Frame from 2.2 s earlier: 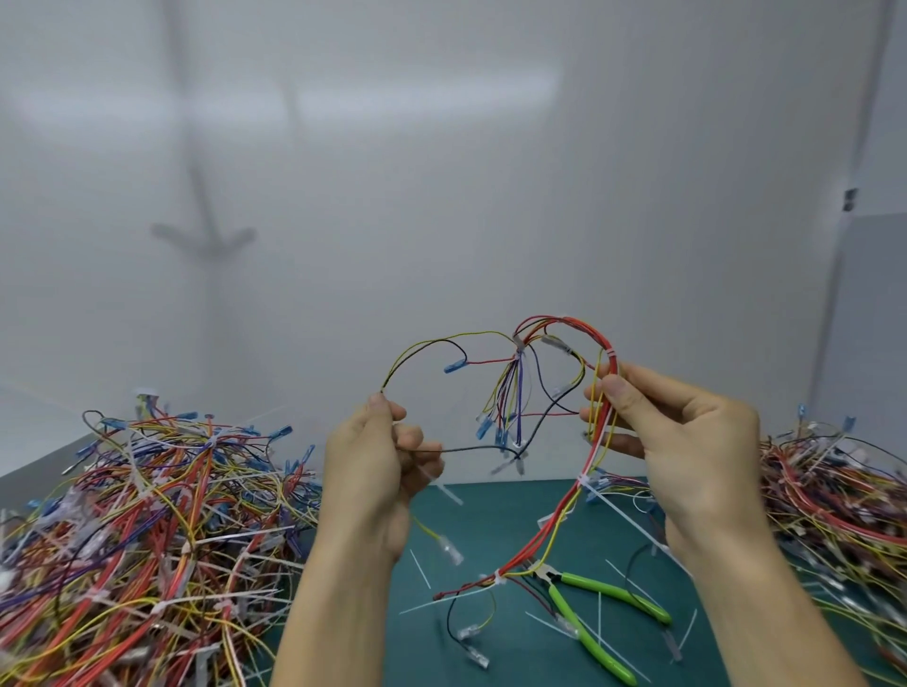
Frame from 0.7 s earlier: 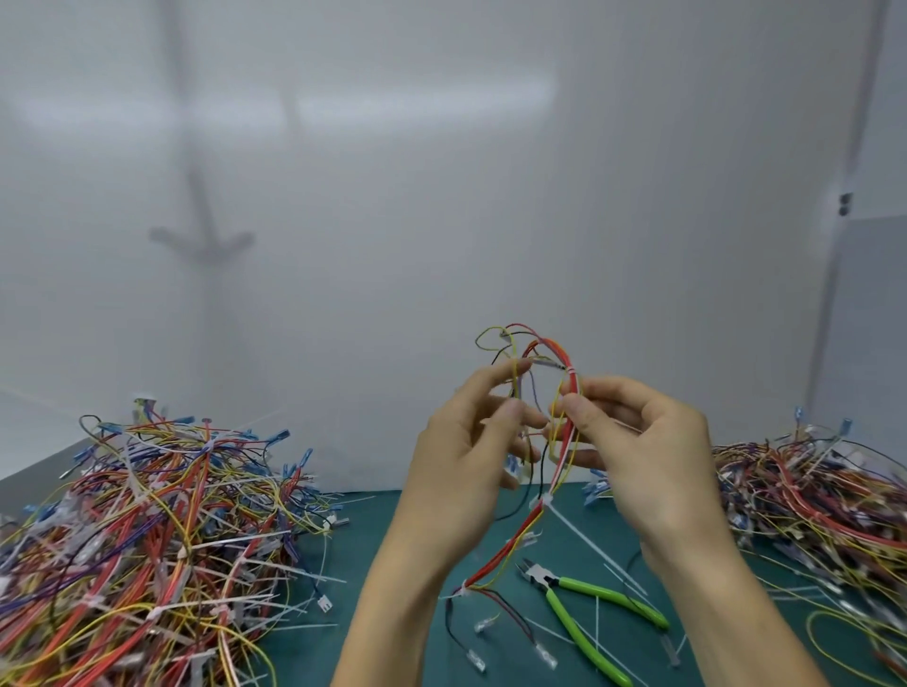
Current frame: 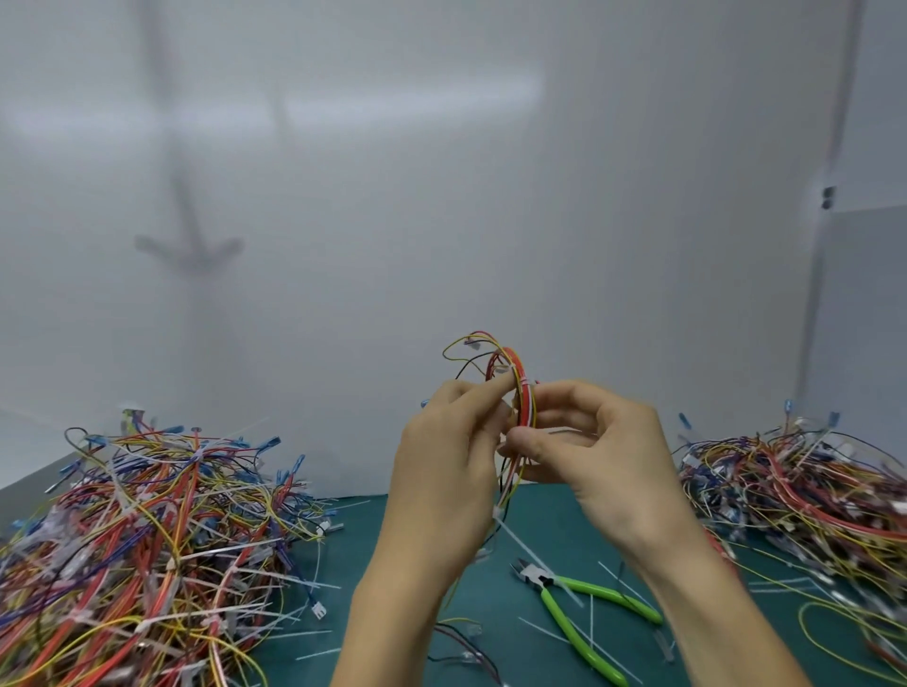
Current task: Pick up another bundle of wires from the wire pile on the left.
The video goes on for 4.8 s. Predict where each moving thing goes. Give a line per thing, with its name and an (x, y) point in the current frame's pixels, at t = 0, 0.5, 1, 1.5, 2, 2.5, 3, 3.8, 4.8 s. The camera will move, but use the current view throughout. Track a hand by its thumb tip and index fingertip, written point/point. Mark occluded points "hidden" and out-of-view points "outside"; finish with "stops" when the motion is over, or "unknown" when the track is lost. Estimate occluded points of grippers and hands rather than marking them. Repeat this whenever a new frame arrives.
multicolored wire bundle: (524, 411) (589, 396) (595, 399) (586, 400) (514, 413) (485, 424) (558, 404) (618, 403) (586, 405)
left hand: (503, 401)/(533, 371) (506, 550)/(498, 525) (439, 434)/(453, 443) (441, 407)/(459, 404) (435, 394)/(470, 392) (494, 437)/(506, 413) (545, 475)/(528, 456) (418, 498)/(408, 518) (384, 429)/(404, 424)
right hand: (507, 434)/(513, 402) (590, 378)/(601, 353) (615, 378)/(622, 355) (600, 389)/(605, 363) (517, 441)/(505, 420) (504, 410)/(501, 380) (542, 390)/(531, 394) (620, 378)/(610, 378) (605, 382)/(597, 381)

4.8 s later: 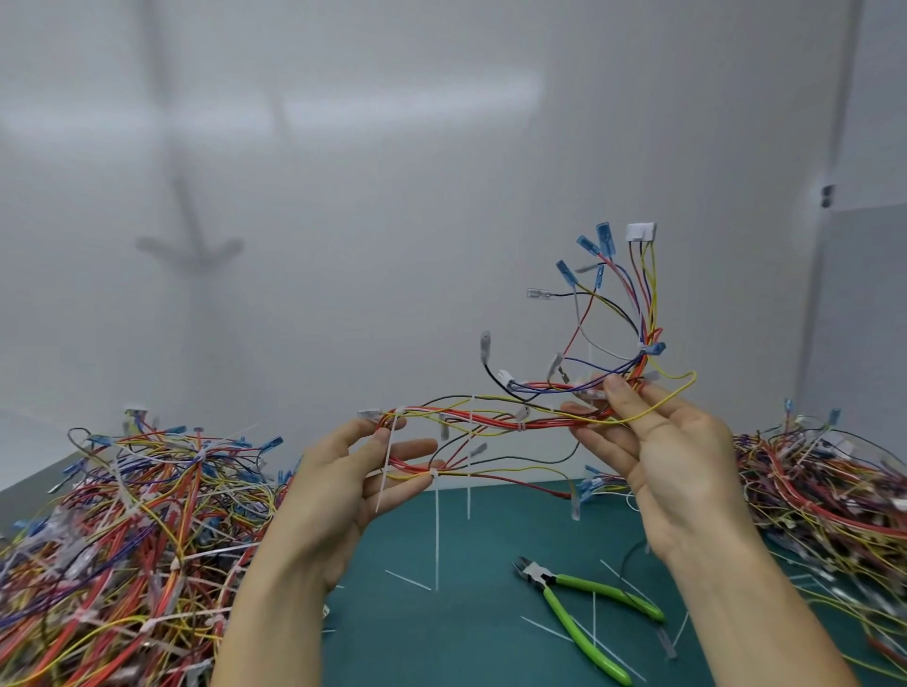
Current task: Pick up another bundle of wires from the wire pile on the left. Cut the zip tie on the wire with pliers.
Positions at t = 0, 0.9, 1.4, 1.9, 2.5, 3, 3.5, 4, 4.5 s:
multicolored wire bundle: (588, 404) (496, 458) (402, 462) (402, 466) (437, 471) (433, 474) (442, 477) (461, 470) (469, 468)
green-handled cutting pliers: (572, 601) (572, 601) (572, 601) (571, 603) (573, 605) (563, 548) (559, 467) (529, 437) (509, 493)
left hand: (387, 428)/(407, 423) (504, 402)/(512, 417) (407, 404)/(401, 404) (409, 404)/(409, 400) (451, 414)/(452, 408) (449, 418)/(453, 404) (441, 419)/(455, 403) (456, 418)/(465, 404) (444, 404)/(446, 406)
right hand: (608, 381)/(600, 380) (475, 446)/(474, 432) (503, 451)/(489, 429) (552, 610)/(570, 585) (554, 603)/(573, 584) (542, 532)/(575, 545) (556, 446)/(543, 468) (510, 398)/(510, 440) (486, 448)/(494, 506)

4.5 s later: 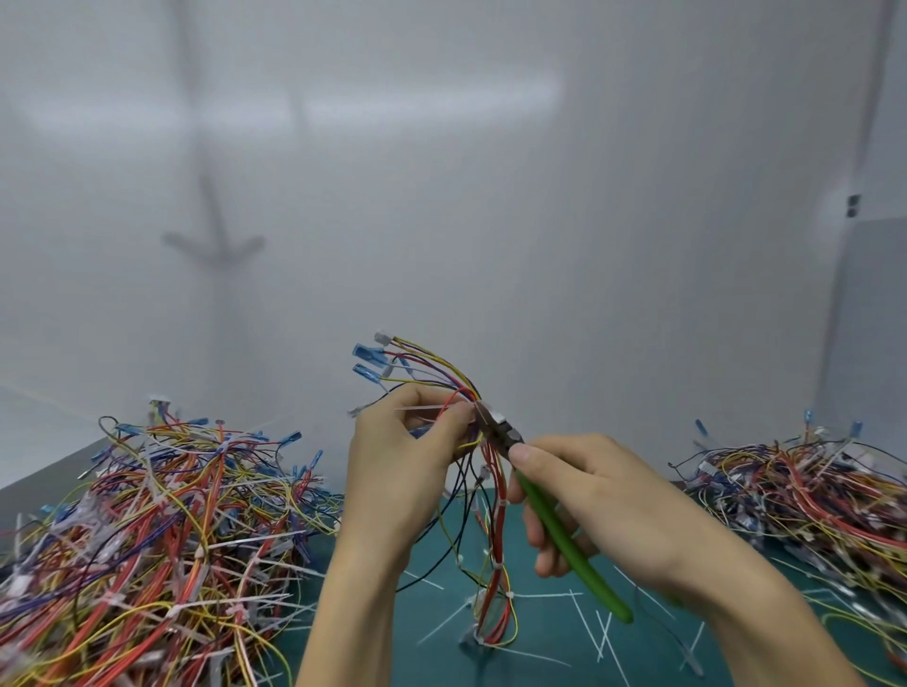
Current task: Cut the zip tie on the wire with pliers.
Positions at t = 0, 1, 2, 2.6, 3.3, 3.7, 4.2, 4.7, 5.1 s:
multicolored wire bundle: (490, 467) (494, 464) (500, 470) (505, 471) (499, 468) (509, 465) (534, 464) (546, 455) (529, 468)
green-handled cutting pliers: (536, 493) (536, 489) (545, 495) (547, 496) (546, 492) (567, 437) (593, 426) (615, 415) (595, 415)
left hand: (467, 404)/(469, 406) (486, 400)/(495, 416) (481, 406)/(479, 419) (479, 409)/(478, 419) (463, 408)/(459, 416) (481, 408)/(482, 420) (480, 415)/(479, 421) (457, 391)/(446, 418) (524, 411)/(515, 440)
right hand: (509, 448)/(516, 506) (516, 434)/(514, 501) (511, 439)/(527, 510) (510, 442)/(530, 510) (515, 438)/(523, 503) (513, 450)/(533, 448) (541, 436)/(555, 428) (552, 423)/(575, 414) (524, 423)/(560, 412)

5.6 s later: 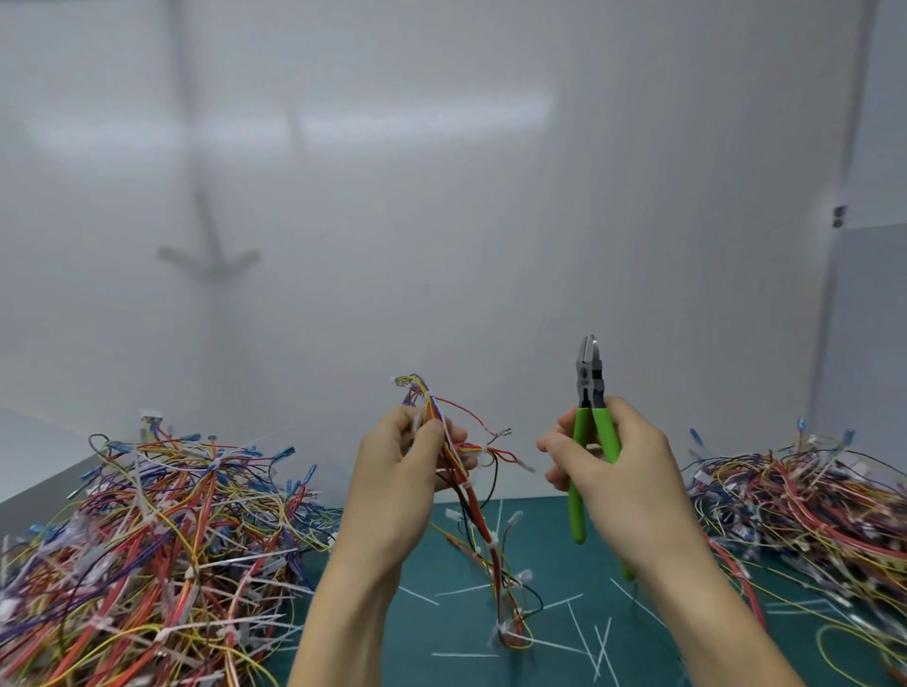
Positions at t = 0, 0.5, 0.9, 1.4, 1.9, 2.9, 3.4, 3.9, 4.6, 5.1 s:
multicolored wire bundle: (465, 489) (459, 487) (454, 487) (447, 487) (446, 487) (446, 486) (446, 487) (450, 487) (456, 489) (457, 486)
green-handled cutting pliers: (594, 432) (549, 461) (553, 469) (557, 472) (552, 483) (550, 487) (551, 488) (554, 478) (569, 450) (532, 515)
left hand: (433, 425)/(455, 434) (469, 440)/(448, 425) (460, 461)/(449, 417) (465, 478)/(453, 418) (458, 476)/(453, 420) (456, 475)/(453, 422) (467, 473)/(456, 422) (468, 476)/(459, 423) (437, 439)/(439, 419) (427, 429)/(430, 406)
right hand: (546, 432)/(560, 432) (512, 438)/(529, 482) (514, 445)/(538, 478) (518, 444)/(545, 477) (506, 462)/(543, 484) (505, 467)/(539, 494) (505, 470)/(539, 496) (509, 457)/(548, 497) (538, 426)/(563, 472) (496, 471)/(513, 522)

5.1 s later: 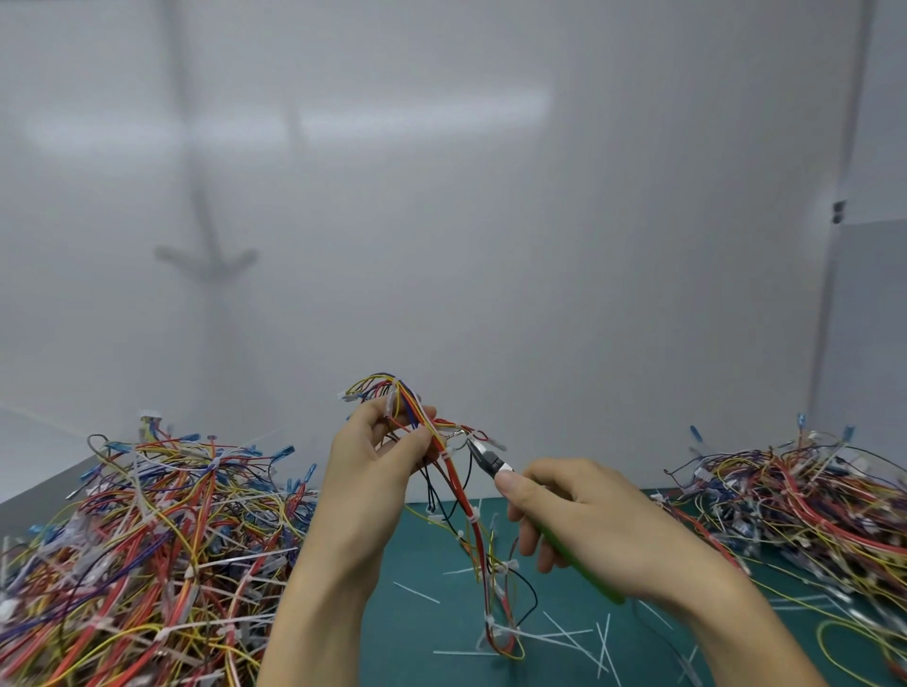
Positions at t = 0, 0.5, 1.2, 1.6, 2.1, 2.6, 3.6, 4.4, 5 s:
multicolored wire bundle: (456, 484) (461, 483) (462, 484) (464, 483) (466, 483) (468, 483) (495, 473) (552, 458) (517, 459)
green-handled cutting pliers: (531, 513) (526, 514) (529, 515) (531, 509) (534, 505) (540, 504) (549, 471) (604, 426) (578, 431)
left hand: (425, 427)/(429, 405) (428, 428)/(435, 401) (433, 431)/(440, 404) (434, 431)/(441, 404) (437, 431)/(444, 407) (446, 431)/(449, 405) (450, 421)/(461, 407) (409, 407)/(426, 421) (537, 484)/(534, 473)
right hand: (495, 469)/(513, 520) (491, 475)/(508, 527) (492, 480)/(518, 531) (492, 483)/(520, 525) (491, 481)/(520, 529) (497, 479)/(524, 530) (495, 491)/(510, 480) (561, 421)/(555, 423) (528, 434)/(527, 429)

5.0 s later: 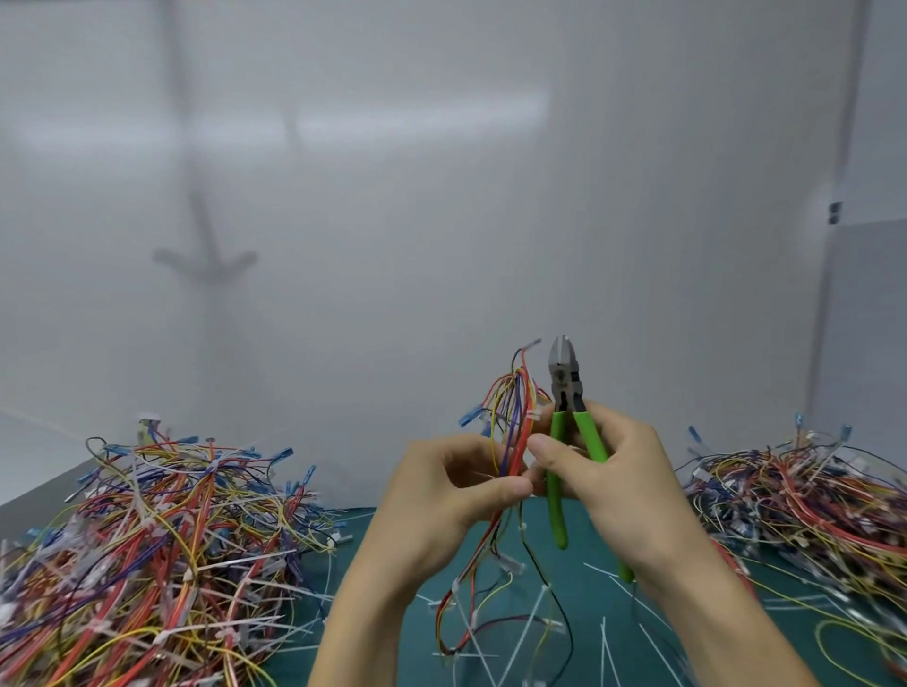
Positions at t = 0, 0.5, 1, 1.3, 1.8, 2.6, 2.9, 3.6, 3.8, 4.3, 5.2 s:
multicolored wire bundle: (516, 460) (451, 459) (453, 458) (457, 458) (457, 459) (458, 461) (458, 461) (452, 465) (459, 465) (502, 462) (556, 437)
green-handled cutting pliers: (577, 432) (533, 480) (521, 508) (521, 508) (522, 502) (523, 503) (523, 503) (558, 466) (547, 468) (553, 451) (618, 420)
left hand: (536, 485)/(533, 474) (445, 432)/(449, 427) (445, 428)/(449, 424) (451, 433)/(457, 422) (452, 431)/(456, 429) (454, 435)/(457, 425) (455, 435)/(459, 425) (439, 429)/(433, 421) (449, 430)/(449, 426) (468, 438)/(491, 428) (478, 495)/(447, 375)
right hand: (527, 435)/(526, 430) (504, 449)/(500, 490) (492, 458)/(493, 520) (488, 462)/(493, 522) (487, 465)/(503, 524) (485, 468)/(509, 530) (486, 467)/(512, 531) (505, 475)/(528, 488) (493, 487)/(509, 480) (495, 466)/(516, 460) (564, 424)/(571, 419)

